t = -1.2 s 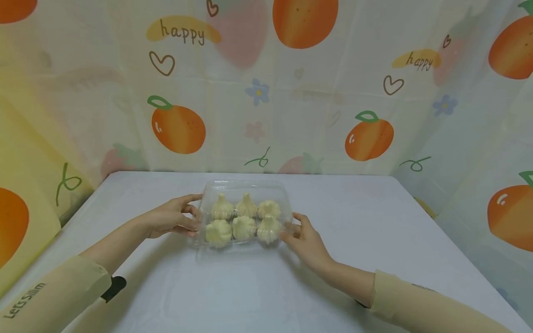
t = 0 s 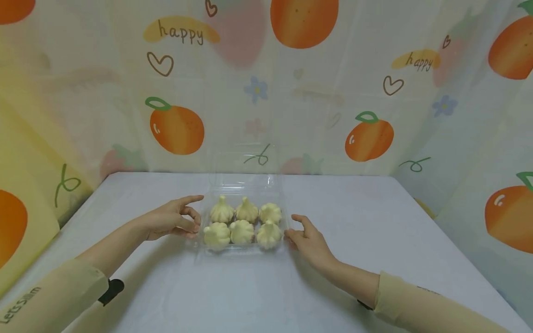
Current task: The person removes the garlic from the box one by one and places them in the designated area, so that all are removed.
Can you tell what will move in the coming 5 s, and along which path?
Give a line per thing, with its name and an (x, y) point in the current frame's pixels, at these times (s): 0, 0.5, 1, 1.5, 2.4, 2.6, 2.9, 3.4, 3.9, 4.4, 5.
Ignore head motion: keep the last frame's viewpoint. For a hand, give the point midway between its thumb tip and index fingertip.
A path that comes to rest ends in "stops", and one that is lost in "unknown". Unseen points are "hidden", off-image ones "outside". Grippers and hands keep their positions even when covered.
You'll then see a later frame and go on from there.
white garlic bulb: (268, 236) (268, 236) (268, 236) (268, 236) (268, 236) (268, 236) (268, 236) (267, 237) (266, 238) (266, 232) (270, 219)
right hand: (285, 222) (284, 223) (285, 213) (275, 209) (260, 224) (258, 226) (257, 225) (258, 229) (258, 229) (259, 220) (265, 208)

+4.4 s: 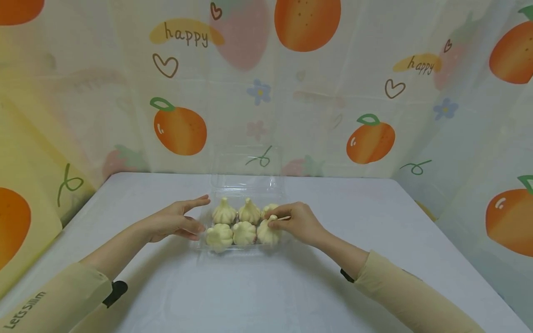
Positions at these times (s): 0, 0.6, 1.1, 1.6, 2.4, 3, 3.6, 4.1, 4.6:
white garlic bulb: (269, 232) (273, 219) (284, 204) (300, 190) (317, 187) (321, 195) (320, 200) stops
right hand: (261, 221) (267, 208) (280, 191) (297, 178) (315, 175) (319, 181) (318, 187) stops

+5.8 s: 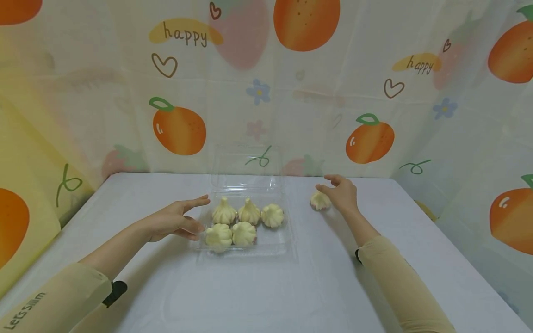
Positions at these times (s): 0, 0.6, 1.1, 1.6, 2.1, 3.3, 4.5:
right hand: (315, 181) (315, 168) (287, 174) (263, 190) (246, 208) (233, 225) (233, 232)

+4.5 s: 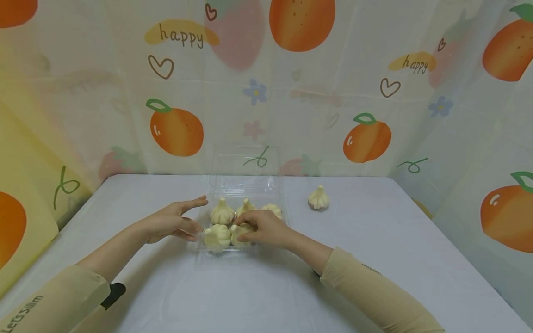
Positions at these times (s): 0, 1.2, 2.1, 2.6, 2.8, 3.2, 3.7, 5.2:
white garlic bulb: (242, 235) (241, 228) (249, 212) (268, 193) (276, 187) (294, 178) (312, 173) (341, 180)
right hand: (231, 233) (234, 224) (244, 204) (262, 187) (271, 181) (289, 172) (308, 166) (337, 173)

